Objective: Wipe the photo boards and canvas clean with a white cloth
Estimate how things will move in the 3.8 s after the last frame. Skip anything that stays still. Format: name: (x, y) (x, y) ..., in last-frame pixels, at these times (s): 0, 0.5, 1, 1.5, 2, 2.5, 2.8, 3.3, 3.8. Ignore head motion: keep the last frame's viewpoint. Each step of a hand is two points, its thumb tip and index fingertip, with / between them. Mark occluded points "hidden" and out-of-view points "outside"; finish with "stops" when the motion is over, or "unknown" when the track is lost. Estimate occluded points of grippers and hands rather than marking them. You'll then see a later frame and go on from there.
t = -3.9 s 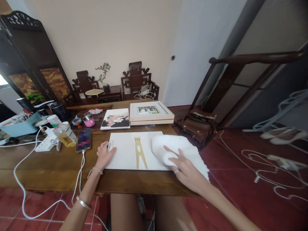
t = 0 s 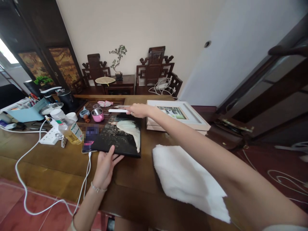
dark bridal photo board with white back: (119, 135) (125, 130) (119, 129) (129, 129) (130, 127) (138, 126) (138, 126) (138, 126) hidden
white couple portrait photo board: (123, 111) (126, 111) (126, 116) (128, 114) (129, 113) (131, 113) (131, 113) (131, 113) hidden
light wooden framed wedding photo: (175, 113) (175, 113) (175, 113) (175, 113) (175, 113) (175, 113) (174, 111) (178, 104) (158, 124)
left hand: (115, 146)/(113, 145) (127, 132)/(122, 134) (129, 130)/(130, 133) (127, 125)/(131, 127) (125, 124)/(130, 127) (128, 124)/(131, 132) (156, 113)/(148, 115) (153, 106)/(149, 107) (127, 128)/(129, 125)
right hand: (129, 113)/(123, 110) (126, 119)/(122, 113) (130, 129)/(123, 120) (131, 128)/(127, 120) (133, 129)/(130, 123) (170, 109)/(168, 104) (195, 114)/(203, 119) (207, 111)/(208, 115) (250, 161)/(237, 147)

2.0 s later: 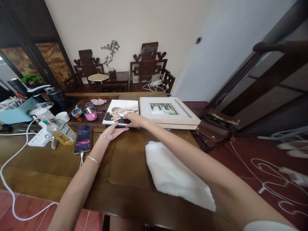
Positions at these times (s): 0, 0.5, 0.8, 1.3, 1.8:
dark bridal photo board with white back: (121, 126) (129, 124) (129, 124) (129, 124) hidden
light wooden framed wedding photo: (166, 109) (166, 109) (166, 107) (171, 100) (152, 122)
left hand: (118, 122)/(124, 125) (121, 122)/(125, 130) (148, 110)/(140, 112) (145, 103)/(141, 104) (118, 126)/(120, 124)
right hand: (127, 127)/(123, 121) (161, 106)/(159, 100) (185, 110)/(193, 114) (196, 106)/(197, 110) (233, 153)/(221, 140)

